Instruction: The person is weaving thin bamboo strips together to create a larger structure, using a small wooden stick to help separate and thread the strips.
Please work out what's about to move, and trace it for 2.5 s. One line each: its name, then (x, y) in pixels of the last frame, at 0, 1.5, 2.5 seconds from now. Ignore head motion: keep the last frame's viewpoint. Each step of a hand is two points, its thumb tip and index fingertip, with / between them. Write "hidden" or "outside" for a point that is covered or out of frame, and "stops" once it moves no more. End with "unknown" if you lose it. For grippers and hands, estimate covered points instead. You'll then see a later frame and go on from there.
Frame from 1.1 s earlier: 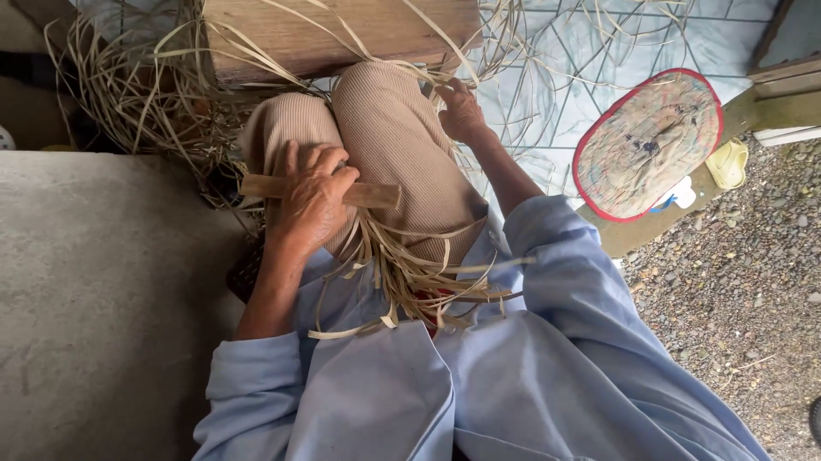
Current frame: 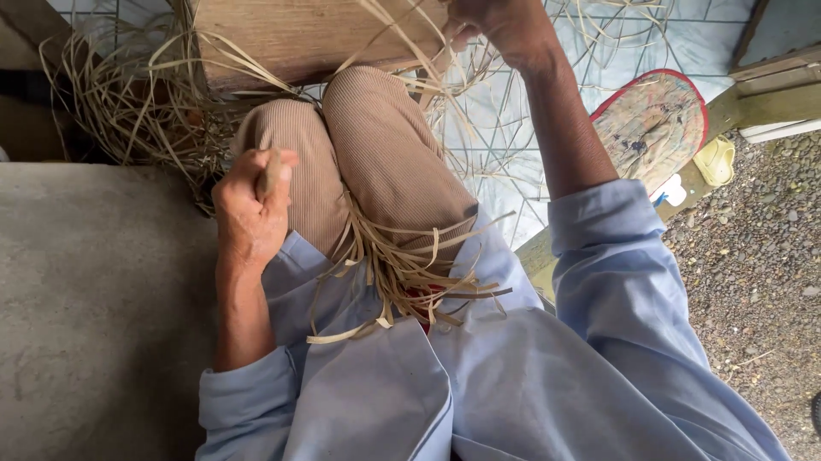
long thin bamboo strip: (417, 54) (417, 87) (312, 88)
left hand: (283, 163)/(291, 163) (310, 168)/(321, 168) (317, 170)/(313, 175)
right hand: (453, 18)/(454, 11) (420, 12)/(413, 25) (342, 119)/(347, 136)

